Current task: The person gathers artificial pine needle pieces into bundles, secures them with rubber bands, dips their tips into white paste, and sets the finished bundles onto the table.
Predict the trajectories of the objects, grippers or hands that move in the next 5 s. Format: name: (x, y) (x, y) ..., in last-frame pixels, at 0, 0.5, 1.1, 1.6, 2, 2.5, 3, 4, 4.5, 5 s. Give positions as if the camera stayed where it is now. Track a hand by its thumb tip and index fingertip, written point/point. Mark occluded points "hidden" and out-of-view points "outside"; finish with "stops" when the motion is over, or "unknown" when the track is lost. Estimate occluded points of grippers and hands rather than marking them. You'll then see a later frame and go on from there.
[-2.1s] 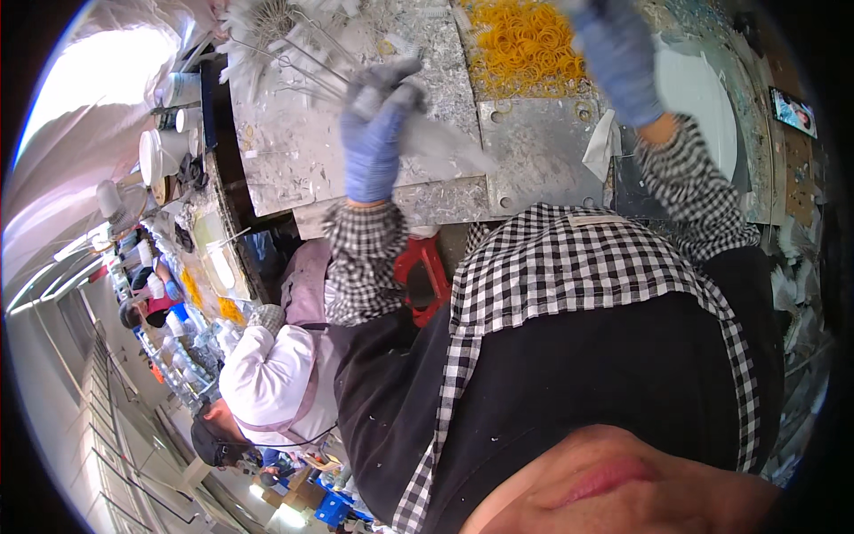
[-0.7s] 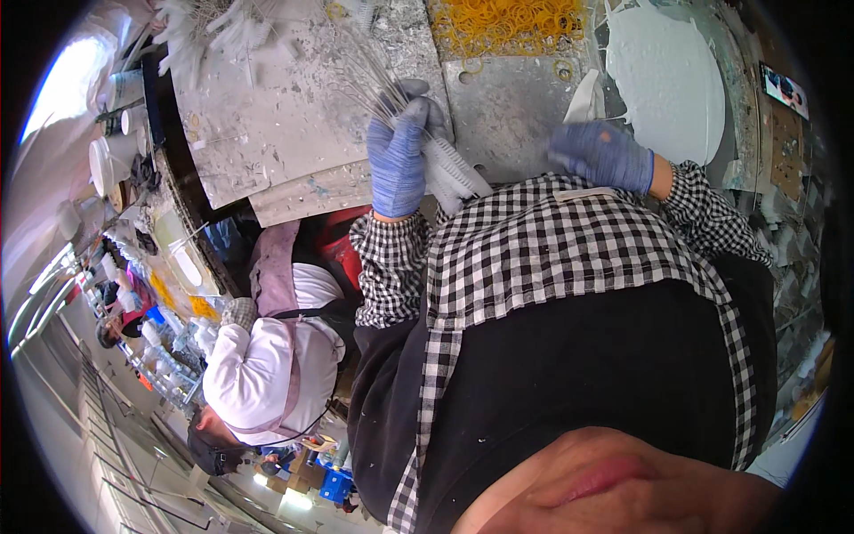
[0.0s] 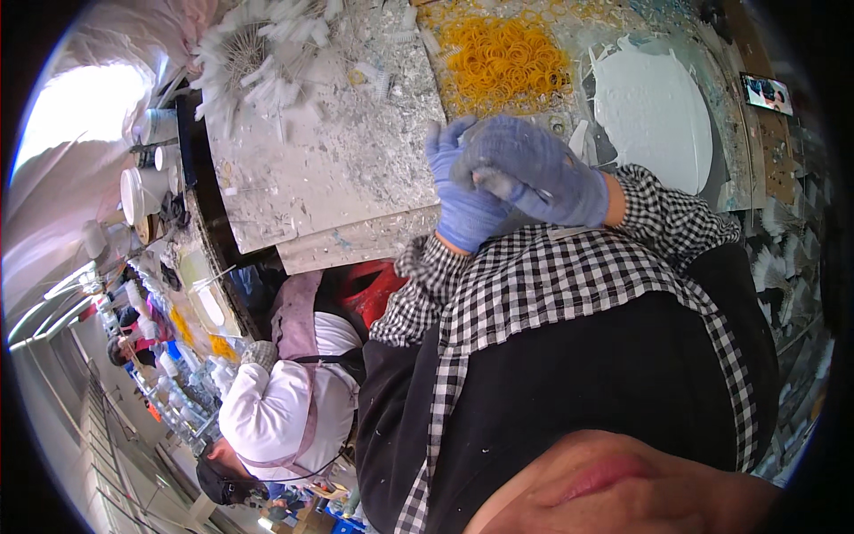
bundle of white bristle sprigs on wire stems: (483, 163) (496, 165) (412, 111) (411, 90) (354, 83) (382, 112) (380, 73) (381, 167) (401, 153) (409, 164)
single white bristle sprig: hidden hidden hidden (487, 12) (476, 45) hidden hidden hidden hidden hidden
left hand: (526, 175)/(506, 138) (534, 175)/(532, 137) (440, 105)/(455, 79) (433, 90)/(454, 81) (376, 58)/(366, 37) (392, 103)/(395, 89) (410, 43)/(391, 41) (357, 145)/(350, 136) (378, 121)/(379, 112) (385, 136)/(383, 123)
right hand: (482, 199)/(455, 176) (502, 213)/(480, 206) (524, 12)/(523, 8) (530, 13)/(530, 9) (524, 14)/outside outside outside (407, 30)/(410, 27) (421, 54)/(406, 40) (416, 42)/(416, 36)

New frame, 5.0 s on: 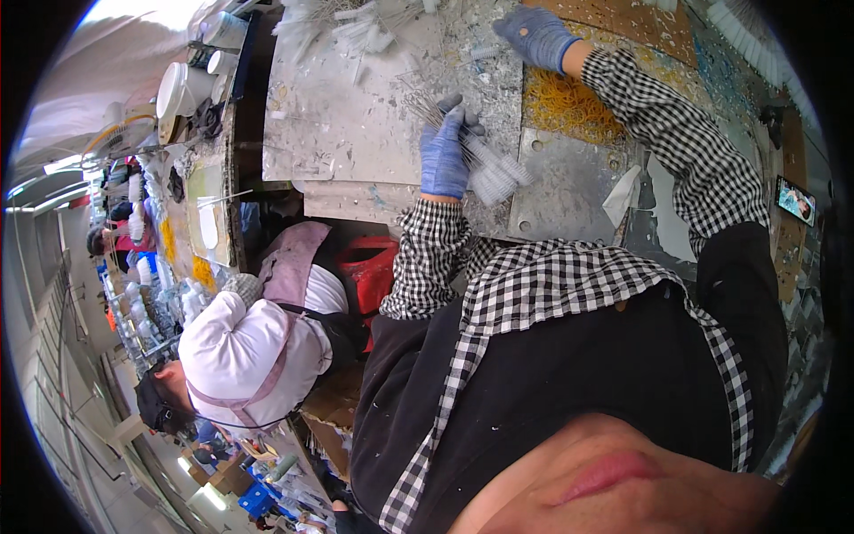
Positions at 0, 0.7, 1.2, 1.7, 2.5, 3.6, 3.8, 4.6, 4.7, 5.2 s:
bundle of white bristle sprigs on wire stems: (468, 144) (437, 110) (399, 131) (293, 133) (359, 64) (360, 150) (361, 152) (401, 155) (416, 155) (531, 168)
left hand: (458, 111)/(458, 100) (438, 92)/(445, 80) (381, 99)/(385, 85) (317, 106)/(311, 94) (407, 69)/(387, 44) (391, 148)/(373, 134) (385, 152)/(368, 137) (384, 136)/(384, 118) (413, 128)/(405, 108) (566, 205)/(567, 153)
right hand: (509, 45)/(510, 40) (474, 36)/(463, 30) (461, 127)/(454, 117) (468, 139)/(466, 132) (458, 91)/(462, 87) (468, 67)/(443, 58) (466, 98)/(439, 88) (474, 100)/(468, 90) (480, 111)/(465, 95) (563, 164)/(532, 134)

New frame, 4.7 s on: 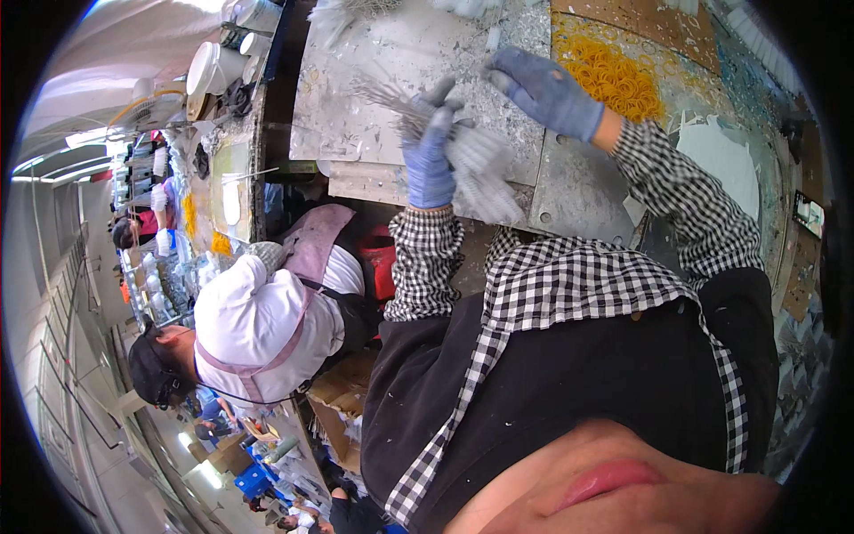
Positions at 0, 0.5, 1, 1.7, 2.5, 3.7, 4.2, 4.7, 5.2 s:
bundle of white bristle sprigs on wire stems: (444, 138) (555, 155) (555, 154) (538, 151) (548, 153) (564, 175) (585, 222) (573, 208) hidden
left hand: (443, 111)/(436, 93) (587, 196)/(589, 145) (582, 153)/(574, 131) (518, 114)/(519, 109) (549, 105)/(553, 84) (607, 184)/(612, 144) (612, 247)/(611, 241) (592, 191)/(584, 155) (556, 154)/(562, 130)
right hand: (507, 102)/(493, 86) (585, 149)/(557, 117) (525, 62)/(512, 45) (502, 6)/(486, 0) (569, 71)/(548, 51) (583, 214)/(566, 174) (588, 133)/(583, 128) (622, 104)/(610, 81) (571, 193)/(573, 144)

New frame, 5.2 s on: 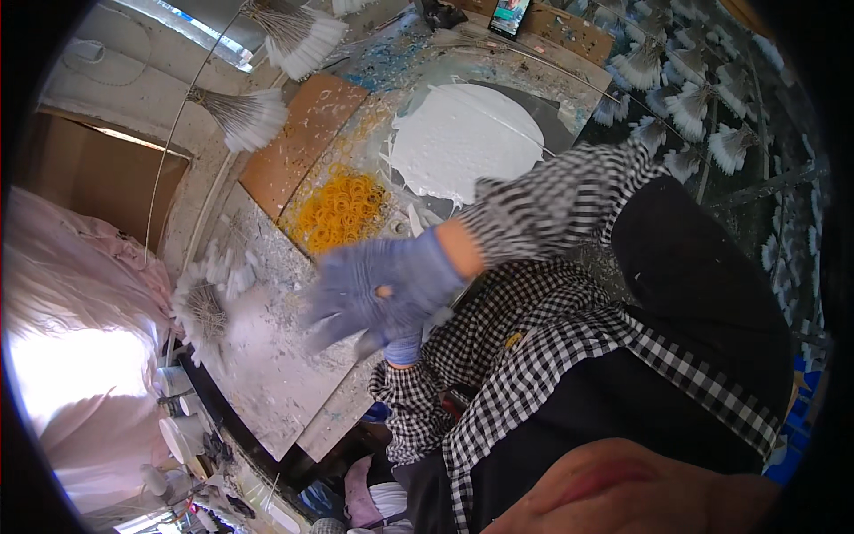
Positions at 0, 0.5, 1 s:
left hand: (390, 294)/(367, 283) (398, 295)/(371, 284) (322, 312)/(263, 311)
right hand: (365, 336)/(331, 314) (372, 402)/(322, 389) (404, 385)/(329, 348)

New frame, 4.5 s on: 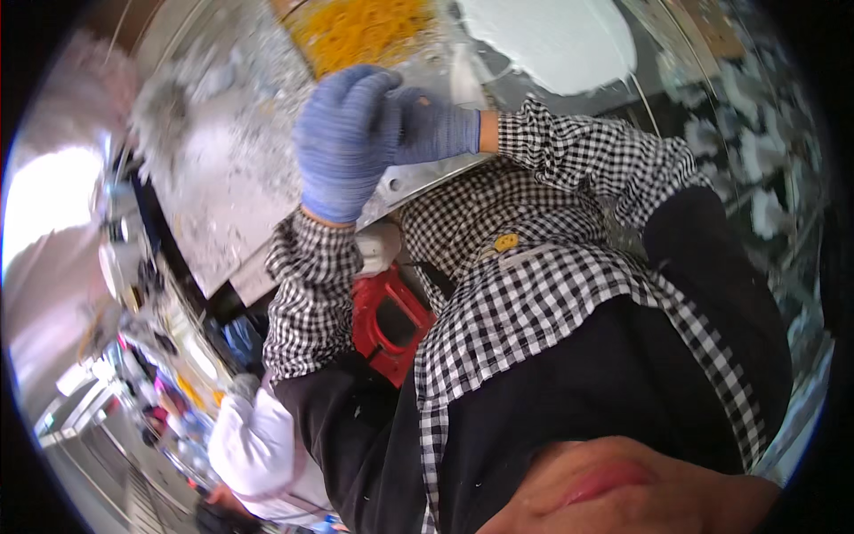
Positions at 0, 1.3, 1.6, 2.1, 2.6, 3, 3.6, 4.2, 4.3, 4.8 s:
bundle of white bristle sprigs on wire stems: (394, 123) hidden hidden hidden outside (377, 64) (312, 119) (322, 88) (329, 81) (369, 86)
yellow rubber band: hidden hidden hidden hidden hidden hidden (373, 28) (333, 23) (339, 45) (411, 23)
left hand: (395, 96)/(401, 78) outside outside outside outside (427, 42)/(424, 20) (356, 113)/(355, 109) (328, 28)/(328, 30) (331, 27)/(334, 25) (436, 82)/(423, 51)
right hand: (394, 140)/(394, 123) (516, 10)/outside (506, 1)/outside (507, 11)/outside (527, 6)/outside (433, 68)/(417, 27) (381, 31)/(390, 25) outside outside/(337, 1) (407, 6)/outside

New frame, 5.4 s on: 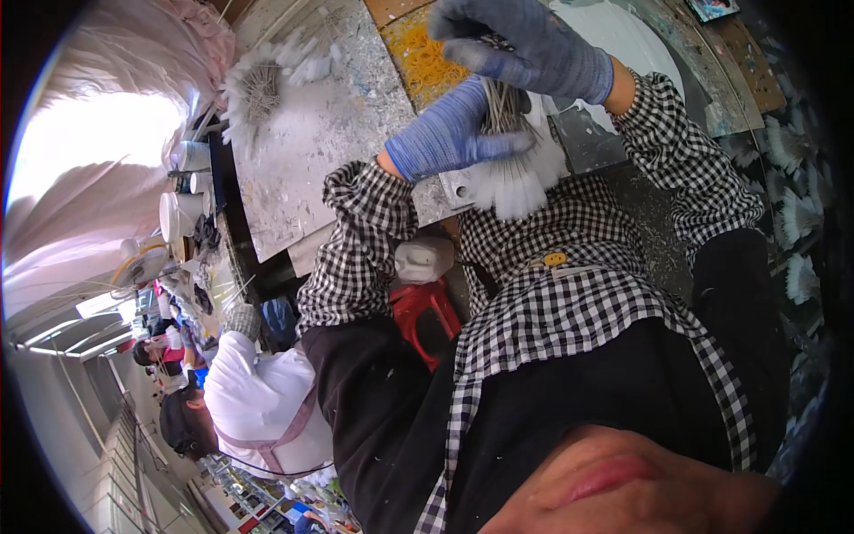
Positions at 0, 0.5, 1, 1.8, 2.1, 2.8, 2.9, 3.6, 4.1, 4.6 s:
bundle of white bristle sprigs on wire stems: (508, 136) (489, 126) (490, 135) (532, 126) (554, 69) (546, 63) (546, 62) (538, 56) (532, 50) (554, 53)
left hand: (533, 142)/(519, 98) (533, 149)/(524, 122) (534, 161)/(529, 139) (536, 62)/(536, 65) (605, 36)/(596, 10) (593, 36)/(602, 10) (592, 35)/(599, 5) (591, 14)/outside outside outside
right hand: (460, 62)/(436, 20) (573, 49)/(555, 49) (577, 72)/(558, 68) (573, 122)/(572, 111) (591, 74)/(581, 48) (590, 65)/(581, 38) (588, 65)/(580, 40) (595, 51)/(592, 32) (570, 47)/(580, 29) (557, 40)/(568, 18)

